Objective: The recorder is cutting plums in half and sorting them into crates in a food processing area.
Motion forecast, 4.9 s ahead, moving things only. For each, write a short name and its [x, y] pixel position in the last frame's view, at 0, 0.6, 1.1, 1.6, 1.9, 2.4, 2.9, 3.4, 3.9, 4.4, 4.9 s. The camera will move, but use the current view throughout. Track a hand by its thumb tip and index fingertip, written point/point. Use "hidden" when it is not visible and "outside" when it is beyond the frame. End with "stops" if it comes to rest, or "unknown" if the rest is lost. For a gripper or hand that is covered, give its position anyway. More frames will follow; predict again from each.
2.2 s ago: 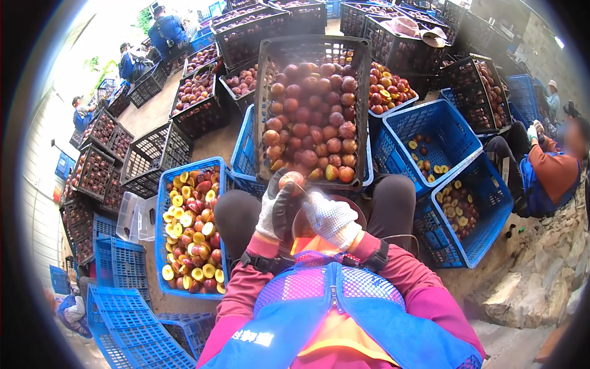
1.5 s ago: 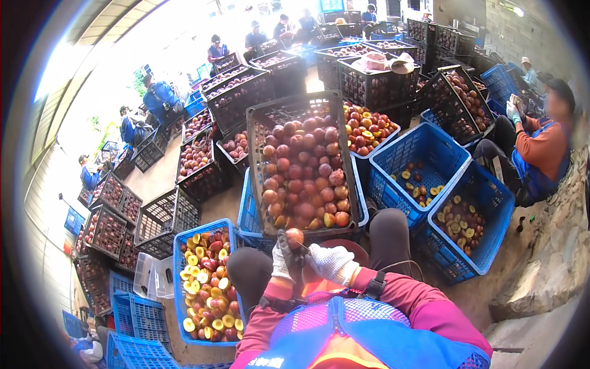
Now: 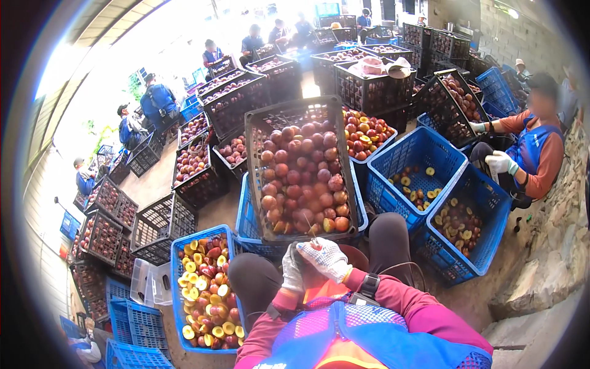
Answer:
red-handled curved knife: [313, 241] [285, 258] [301, 274] [308, 219] [318, 191] [353, 207] [358, 206] [348, 208] [351, 202] [309, 218] [295, 227]
red plum: [301, 251] [289, 257] [299, 264] [299, 258] [273, 251] [236, 235] hidden hidden hidden hidden hidden
cut plum half: hidden hidden hidden hidden hidden [311, 224] [318, 211] [218, 237] hidden hidden hidden
dark red plum: hidden hidden hidden hidden hidden hidden hidden hidden [309, 210] [293, 235] [288, 247]
left hand: [309, 249]/[307, 247] [294, 254]/[304, 251] [307, 274]/[308, 263] [297, 255]/[305, 256] [268, 248]/[279, 254] [234, 227]/[233, 227] [321, 214]/[311, 208] [228, 236]/[214, 229] [312, 206]/[306, 204] [281, 231]/[296, 229] [276, 243]/[286, 246]
right hand: [299, 253]/[302, 253] [287, 257]/[298, 257] [298, 267]/[302, 257] [301, 239]/[304, 238] [311, 199]/[320, 202] [348, 204]/[344, 211] [352, 213]/[352, 216] [344, 213]/[347, 218] [351, 211]/[350, 212] [314, 228]/[307, 221] [300, 238]/[295, 229]

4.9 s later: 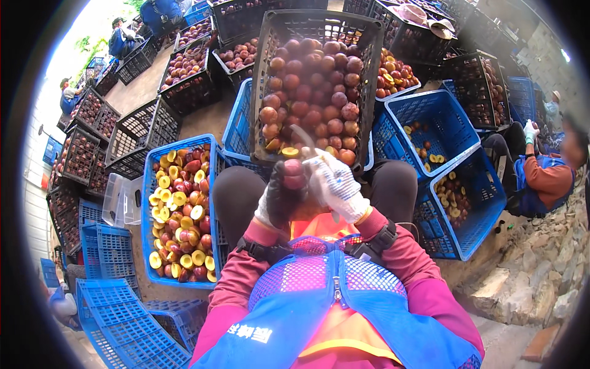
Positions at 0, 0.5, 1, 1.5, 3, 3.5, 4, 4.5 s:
red-handled curved knife: [310, 149] [309, 151] [310, 162] [311, 167] [309, 184] [308, 180] [309, 180] [312, 184]
dark red plum: [293, 173] [294, 174] [298, 179] [302, 180] [298, 177] [299, 172] [305, 171] [304, 177]
left hand: [279, 165]/[291, 172] [280, 166]/[298, 159] [292, 174]/[305, 171] [306, 181]/[314, 178] [295, 177]/[300, 169] [289, 169]/[298, 165] [303, 175]/[305, 168] [297, 177]/[297, 170]
right hand: [315, 164]/[310, 151] [313, 171]/[311, 156] [311, 177]/[311, 176] [316, 182]/[313, 180] [314, 204]/[318, 199] [305, 196]/[312, 195] [306, 197]/[314, 197] [312, 200]/[318, 200]

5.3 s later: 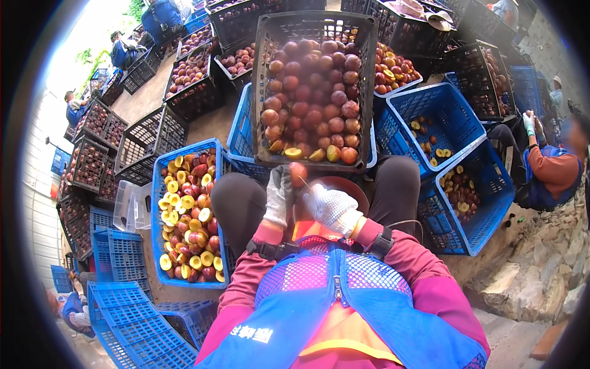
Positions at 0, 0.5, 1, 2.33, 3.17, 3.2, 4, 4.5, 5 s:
red-handled curved knife: [307, 185] [310, 189] [308, 140] [300, 120] [326, 99] [326, 98] [363, 131] [301, 149] [275, 154]
dark red plum: [297, 173] [297, 179] [284, 169] [293, 193] hidden hidden hidden hidden hidden
orange-red plum: [273, 133] [273, 133] [273, 133] [273, 133] [273, 133] [273, 133] [285, 130] [282, 165] [285, 172]
left hand: [287, 169]/[290, 170] [283, 170]/[302, 183] [265, 160]/[283, 167] [302, 188]/[312, 191] [184, 150]/[172, 146] [194, 144]/[183, 138] [290, 124]/[285, 122] [268, 172]/[278, 154] [268, 174]/[278, 159]
right hand: [309, 201]/[315, 200] [315, 198]/[318, 194] [314, 159]/[320, 150] [293, 186]/[302, 181] [325, 121]/[332, 112] [323, 122]/[330, 114] [359, 150]/[360, 133] [311, 166]/[313, 157] [293, 165]/[288, 161]

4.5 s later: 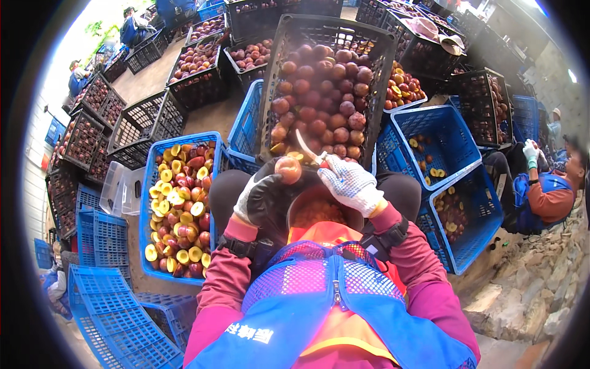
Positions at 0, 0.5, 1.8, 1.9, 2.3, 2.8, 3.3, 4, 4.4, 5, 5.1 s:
red-handled curved knife: [316, 158] [296, 160] [311, 164] [314, 166] [308, 170] [336, 155] [309, 182] [315, 177] [311, 190] [311, 189] [301, 192]
orange-red plum: [288, 170] [289, 177] [287, 176] [291, 176] [293, 179] [292, 171] [290, 173] [308, 171] [303, 178] [280, 166] [259, 163]
left hand: [281, 177]/[291, 159] [278, 179]/[287, 164] [302, 186]/[307, 178] [310, 183]/[314, 179] [313, 185]/[321, 181] [293, 172]/[302, 161] [272, 171]/[290, 165] [301, 177]/[295, 166] [304, 179]/[301, 173] [293, 165]/[304, 178] [278, 166]/[292, 182]
right hand: [322, 176]/[324, 167] [306, 173]/[300, 168] [310, 185]/[310, 191] [315, 186]/[313, 193] [320, 191]/[321, 190] [335, 181]/[336, 172] [313, 199]/[314, 187] [309, 197]/[318, 195] [311, 203]/[318, 198] [328, 207]/[331, 205] [327, 212]/[330, 210]

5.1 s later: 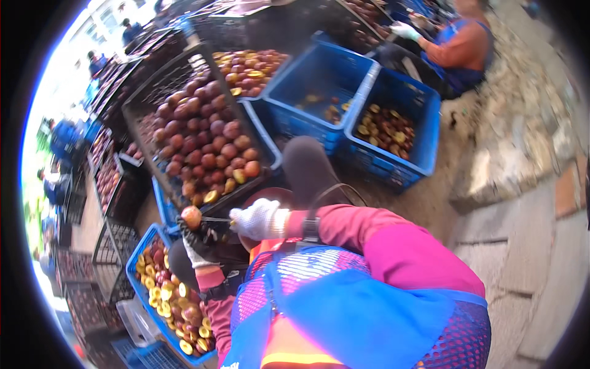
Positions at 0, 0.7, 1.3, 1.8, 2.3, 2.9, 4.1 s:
red-handled curved knife: [222, 220] [221, 148] [223, 163] stops
orange-red plum: [191, 218] [206, 209] [215, 213] [218, 224] [215, 222] [217, 234] [210, 228]
left hand: [188, 216]/[207, 218] [190, 212]/[206, 208] [213, 212]/[225, 210] [224, 224]/[229, 218] [212, 221]/[226, 214] [234, 239]/[227, 219] [231, 233]/[228, 225]
right hand: [240, 223]/[244, 220] [215, 175]/[212, 163] [203, 220]/[215, 209] [210, 227]/[218, 217] [210, 233]/[213, 218] [213, 244]/[222, 229] [201, 265]/[194, 255]

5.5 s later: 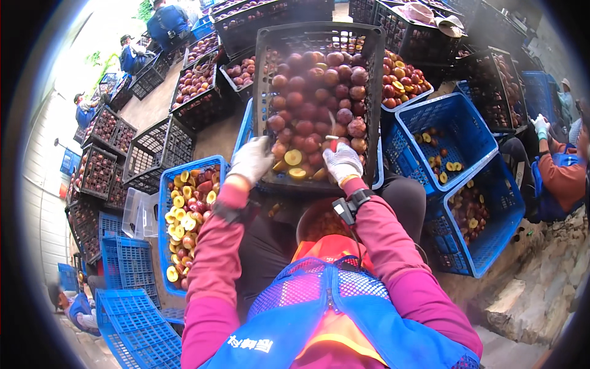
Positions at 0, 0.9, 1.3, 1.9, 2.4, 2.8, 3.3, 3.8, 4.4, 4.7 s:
red-handled curved knife: [333, 137] [373, 172] [348, 170] [291, 190] [284, 193] [294, 196] [304, 200] [305, 209] [311, 218] [308, 220]
red-yellow plum: [278, 149] [278, 147] [283, 163] [295, 207] [285, 196] [290, 207] [298, 208] [301, 214] [289, 202] [291, 203]
left hand: [267, 154]/[263, 145] [282, 156]/[280, 142] [285, 171]/[281, 152] [269, 217]/[296, 196] [260, 210]/[281, 193] [276, 215]/[289, 196] [298, 218]/[300, 202] [301, 222]/[305, 217] [282, 220]/[289, 196] [284, 221]/[290, 197]
right hand: [327, 150]/[334, 150] [368, 180]/[366, 181] [349, 188]/[346, 180] [303, 208]/[297, 194] [294, 206]/[290, 194] [297, 211]/[298, 198] [306, 211]/[310, 207] [309, 220]/[304, 207] [314, 234]/[315, 222] [313, 238]/[314, 229]

